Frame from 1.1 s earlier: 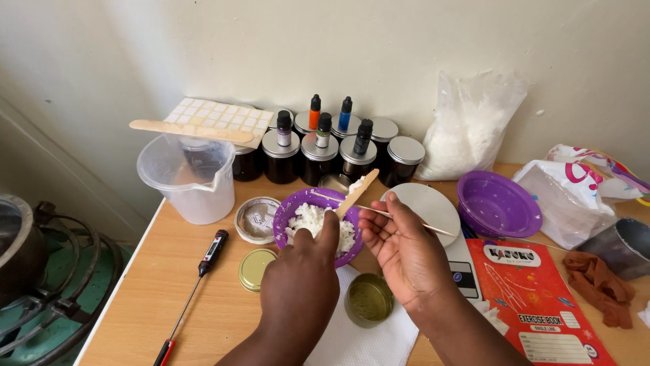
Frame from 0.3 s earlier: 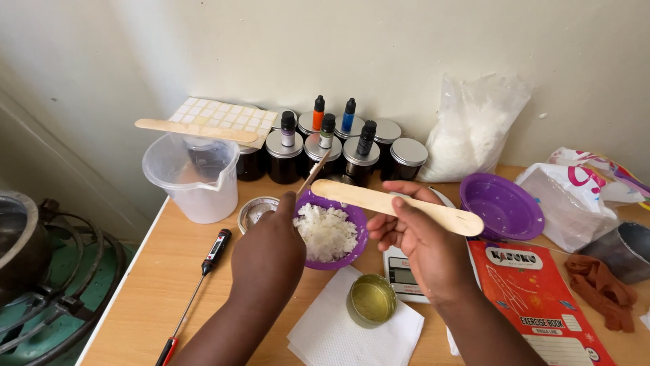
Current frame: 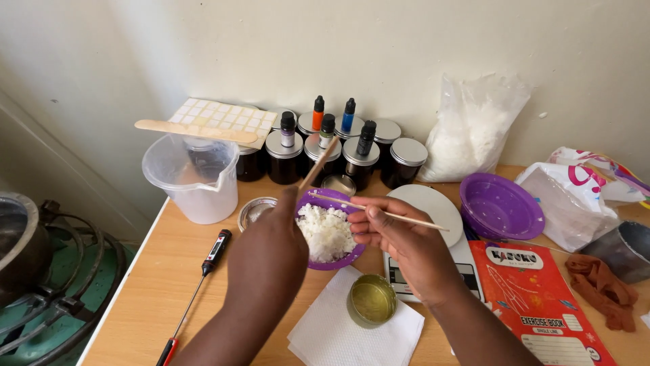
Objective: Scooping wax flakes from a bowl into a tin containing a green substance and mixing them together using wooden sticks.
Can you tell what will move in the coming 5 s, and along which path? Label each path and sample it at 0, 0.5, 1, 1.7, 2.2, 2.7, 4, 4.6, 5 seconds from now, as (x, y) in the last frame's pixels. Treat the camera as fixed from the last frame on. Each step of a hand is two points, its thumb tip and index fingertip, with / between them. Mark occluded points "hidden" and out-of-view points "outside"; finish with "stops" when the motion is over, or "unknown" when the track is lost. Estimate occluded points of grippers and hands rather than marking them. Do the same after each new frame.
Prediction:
wooden stick with wax residue: (311, 176) (343, 195) (306, 179) (352, 197) (302, 169) (337, 188) (315, 171) (311, 187) (315, 183)
flat wooden stick: (379, 211) (389, 212) (396, 221) (383, 224) (386, 228) (364, 233) (399, 203) (410, 199) (404, 200)
left hand: (284, 227)/(295, 196) (319, 252)/(324, 211) (280, 233)/(290, 199) (321, 264)/(330, 215) (278, 219)/(281, 186) (298, 244)/(315, 203) (291, 228)/(298, 188) (293, 223)/(314, 208) (302, 214)/(319, 206)
right hand: (374, 212)/(353, 200) (384, 209)/(365, 202) (393, 230)/(379, 217) (376, 233)/(369, 231) (374, 234)/(367, 235) (361, 247)/(357, 255) (411, 194)/(384, 194) (429, 193)/(399, 190) (421, 195)/(394, 193)

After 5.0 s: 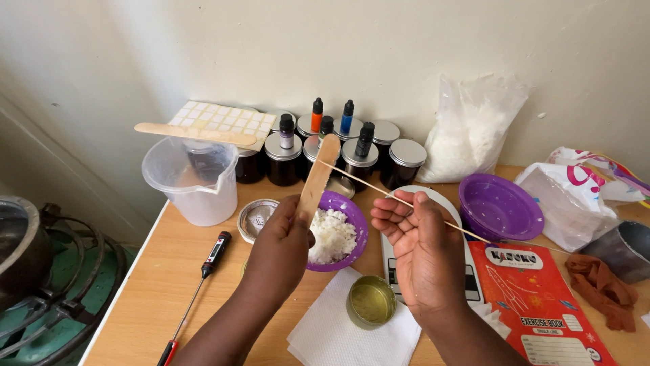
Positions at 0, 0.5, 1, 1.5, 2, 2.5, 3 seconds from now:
wooden stick with wax residue: (315, 185) (301, 177) (294, 188) (304, 203) (300, 216) (284, 215) (294, 213)
flat wooden stick: (403, 201) (416, 186) (404, 203) (362, 216) (377, 206) (370, 214) (347, 235)
left hand: (301, 216)/(318, 208) (290, 206)/(308, 194) (282, 207)/(272, 221) (301, 225)/(291, 233) (292, 240)/(280, 246) (270, 254)/(263, 246) (267, 263)/(276, 264)
right hand: (420, 197)/(394, 195) (455, 177)/(418, 186) (412, 197)/(395, 198) (372, 213)/(356, 214) (385, 199)/(373, 202) (380, 208)/(364, 209) (351, 236)/(337, 229)

